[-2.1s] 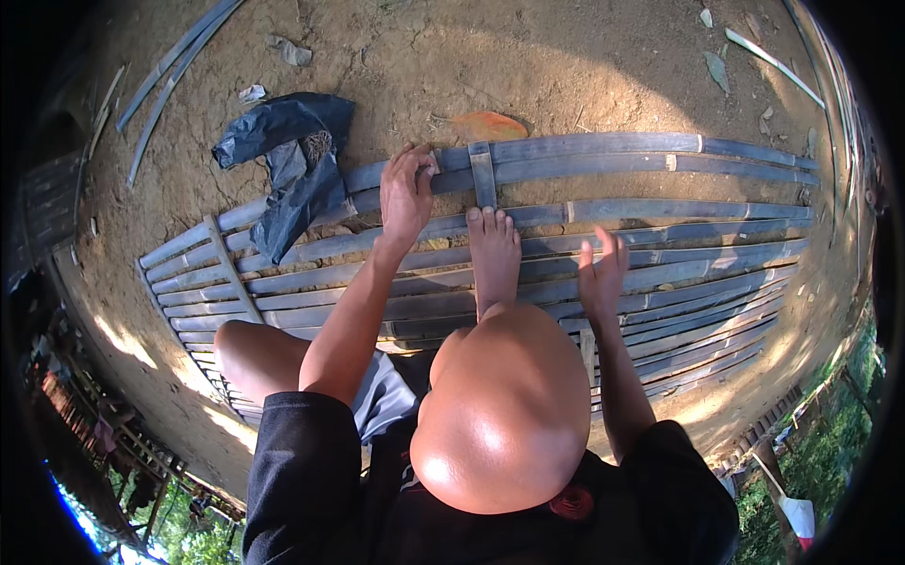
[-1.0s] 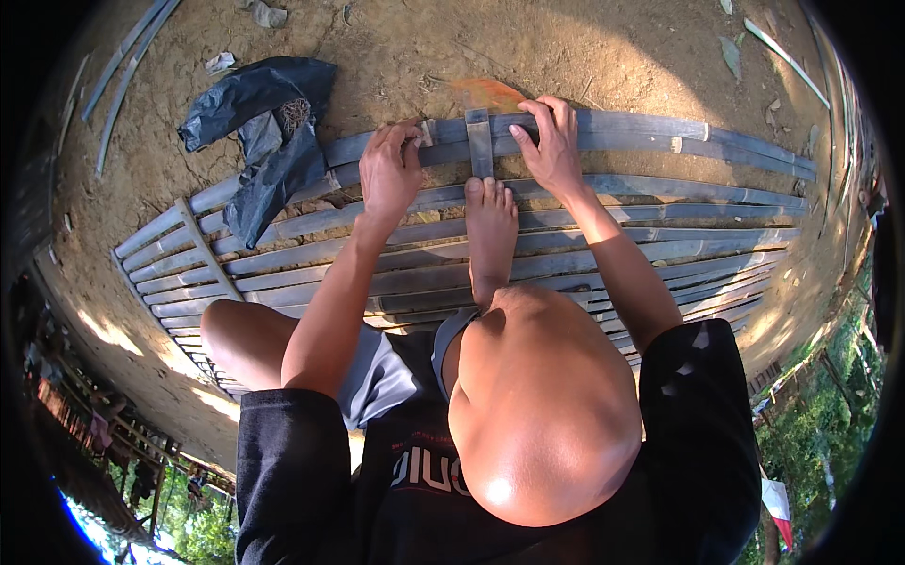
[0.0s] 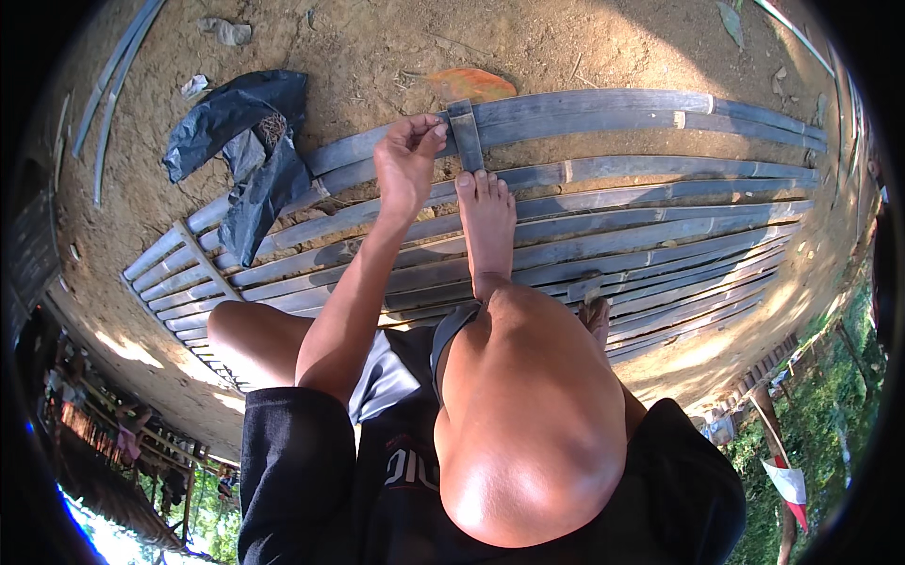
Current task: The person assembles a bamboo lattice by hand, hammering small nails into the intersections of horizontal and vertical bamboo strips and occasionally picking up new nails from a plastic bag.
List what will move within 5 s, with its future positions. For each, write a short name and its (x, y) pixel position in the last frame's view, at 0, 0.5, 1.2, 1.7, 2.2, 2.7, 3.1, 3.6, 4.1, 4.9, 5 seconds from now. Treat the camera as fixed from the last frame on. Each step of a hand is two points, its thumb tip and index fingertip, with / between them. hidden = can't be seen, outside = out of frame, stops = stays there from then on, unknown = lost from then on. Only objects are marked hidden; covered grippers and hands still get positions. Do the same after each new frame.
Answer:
small hatchet with wooden handle: (587, 297) (567, 236) (557, 219) (532, 177) (511, 156) (522, 142) (556, 148) (569, 141) (569, 141) (563, 111) (562, 113)
small metal nail: (440, 123) (449, 110) (457, 121) (463, 121) (465, 117) (464, 120) (468, 115) (463, 119) hidden hidden hidden
left hand: (438, 125)/(437, 120) (448, 111)/(447, 109) (455, 123)/(452, 118) (459, 123)/(456, 118) (457, 122)/(457, 117) (458, 125)/(457, 123) (459, 123)/(459, 117) (456, 128)/(460, 119) (453, 130)/(458, 122) (265, 136)/(265, 133) (271, 129)/(270, 126)
right hand: (580, 300)/(591, 296) (560, 259)/(558, 270) (544, 239)/(540, 237) (523, 199)/(529, 180) (497, 171)/(510, 161) (515, 161)/(523, 153) (544, 160)/(546, 161) (562, 151)/(554, 166) (560, 148)/(551, 166) (555, 117)/(546, 124) (557, 116)/(546, 126)

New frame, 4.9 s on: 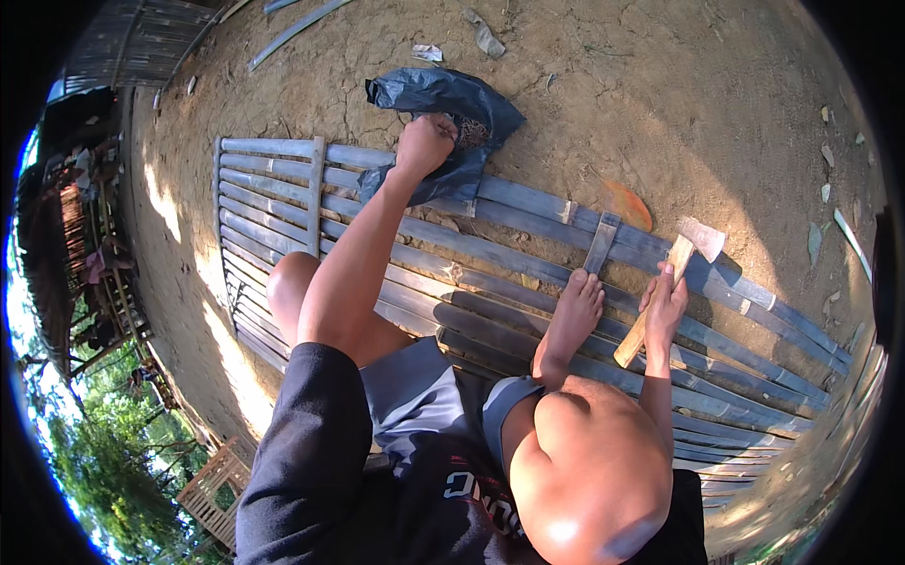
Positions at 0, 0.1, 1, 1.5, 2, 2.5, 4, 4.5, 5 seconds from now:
small hatchet with wooden handle: (677, 264) (675, 264) (678, 293) (673, 292) (656, 275) (648, 267) (639, 388) (644, 394) (644, 394)
left hand: (454, 134)/(454, 132) (460, 132)/(459, 130) (592, 229)/(591, 224) (603, 229)/(603, 224) (598, 230)/(602, 225) (597, 231)/(600, 227) (573, 211)/(574, 192) stops
right hand: (668, 266)/(655, 269) (669, 266)/(656, 270) (646, 293)/(632, 304) (635, 296)/(625, 308) (614, 284)/(622, 293) (612, 279)/(621, 287) (642, 383)/(666, 377) (638, 263)/(663, 252) (646, 262)/(665, 257)

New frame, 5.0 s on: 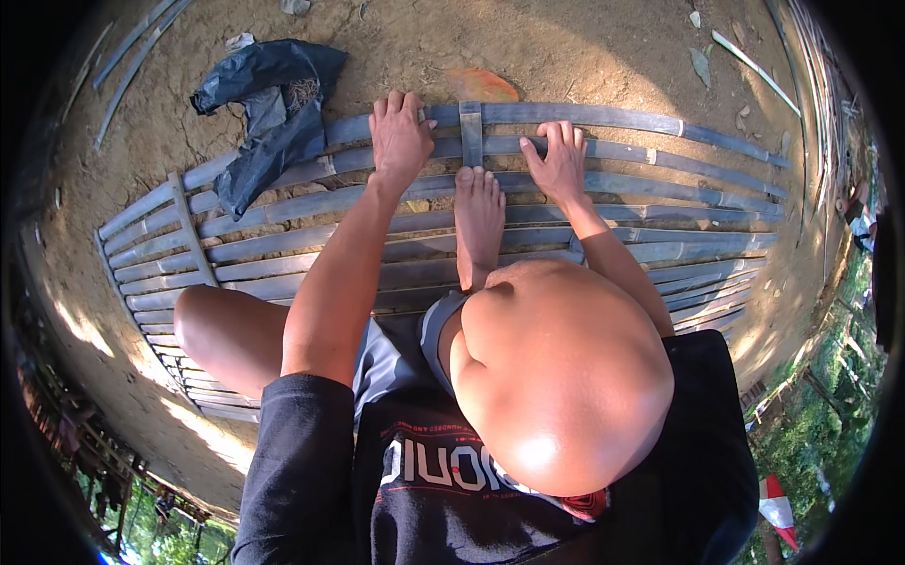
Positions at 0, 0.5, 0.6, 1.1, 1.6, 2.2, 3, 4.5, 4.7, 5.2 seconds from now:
small hatchet with wooden handle: (577, 249) (577, 249) (577, 249) (577, 249) (586, 264) (565, 231) (503, 146) (506, 154) stops
right hand: (526, 139)/(543, 127) (529, 121)/(541, 103) (528, 122)/(541, 104) (527, 127)/(544, 108) (582, 275)/(604, 273) (491, 345)/(487, 313) (520, 184)/(529, 179) (518, 179)/(530, 170) (515, 179)/(526, 174) (516, 189)/(530, 187)

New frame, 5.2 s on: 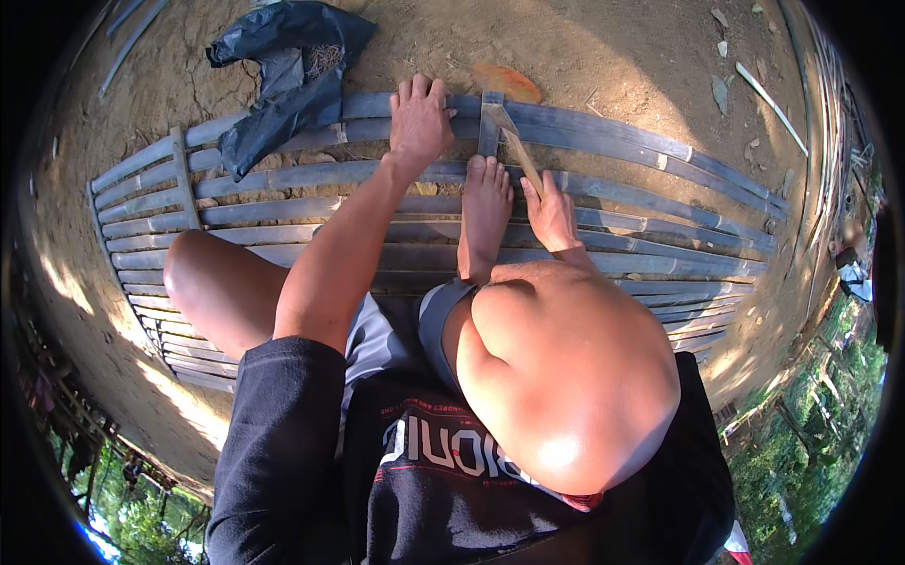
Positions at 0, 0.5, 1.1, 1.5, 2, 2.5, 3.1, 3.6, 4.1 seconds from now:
small hatchet with wooden handle: (520, 153) (556, 331) stops
left hand: (449, 116)/(444, 96) (432, 126)/(433, 96) (391, 176)/(395, 155) (381, 171)/(391, 149) (408, 146)/(408, 118) (423, 147)/(421, 135) (433, 166)/(433, 147) (436, 167)/(435, 148) (424, 165)/(424, 146)
right hand: (524, 187)/(538, 186) (578, 245)/(583, 243) (812, 207)/(816, 176) (583, 159)/(598, 138) (534, 142)/(545, 124) (538, 141)/(546, 131) (518, 174)/(542, 155) (529, 166)/(549, 153) (601, 129)/(587, 129)

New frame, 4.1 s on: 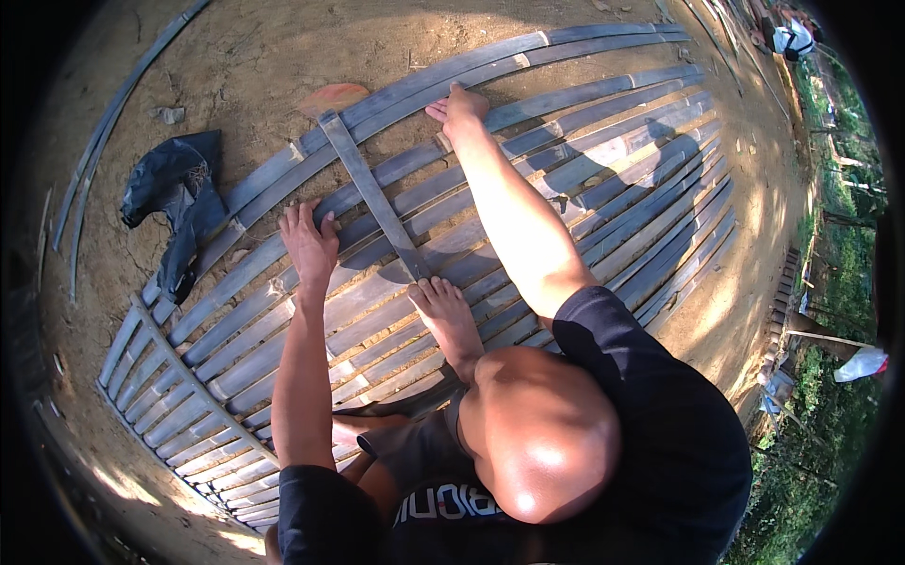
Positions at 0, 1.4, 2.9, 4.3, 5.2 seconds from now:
long gray bamboo slat: (368, 126) (378, 134) stops
left hand: (326, 215)/(315, 200) (331, 170)/(314, 162) (323, 176)/(307, 164) (340, 171)/(318, 161) (329, 176)/(313, 164)
right hand: (451, 81)/(443, 92) (468, 88)/(478, 91) (398, 135)/(404, 108) (402, 137)/(412, 106) (405, 136)/(413, 109)

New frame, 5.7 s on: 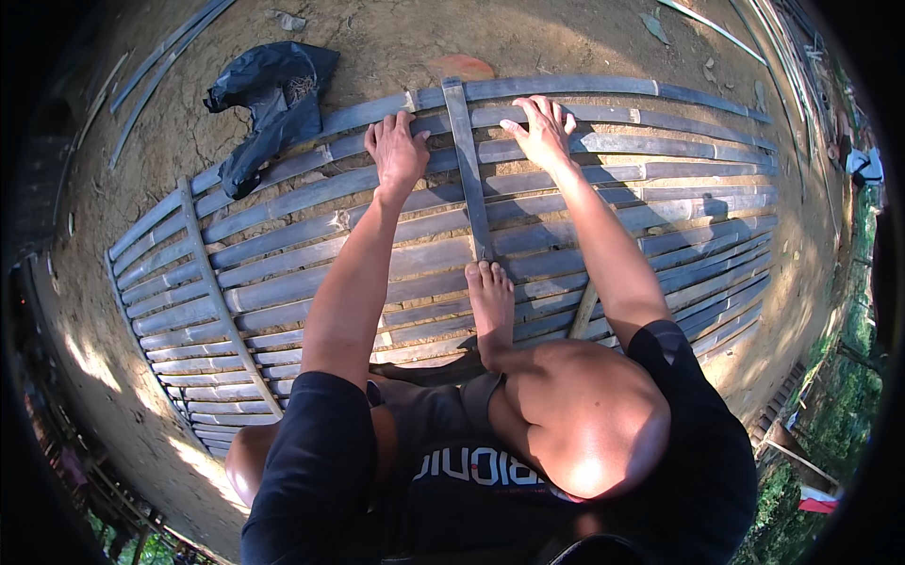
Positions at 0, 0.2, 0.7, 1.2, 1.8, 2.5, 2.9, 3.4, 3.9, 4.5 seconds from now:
left hand: (422, 135)/(411, 118) (421, 134)/(411, 118) (421, 132)/(409, 115) (443, 244)/(437, 212) (419, 204)/(414, 183) (427, 200)/(419, 182) (435, 222)/(419, 183) (432, 214)/(421, 181) (426, 194)/(418, 165) (388, 141)/(381, 119)
right hand: (501, 124)/(515, 102) (502, 123)/(516, 100) (520, 174)/(532, 145) (520, 193)/(530, 164) (525, 186)/(531, 165) (531, 187)/(539, 163) (523, 215)/(535, 167) (529, 199)/(537, 165) (514, 159)/(522, 132) (520, 109)/(517, 93)

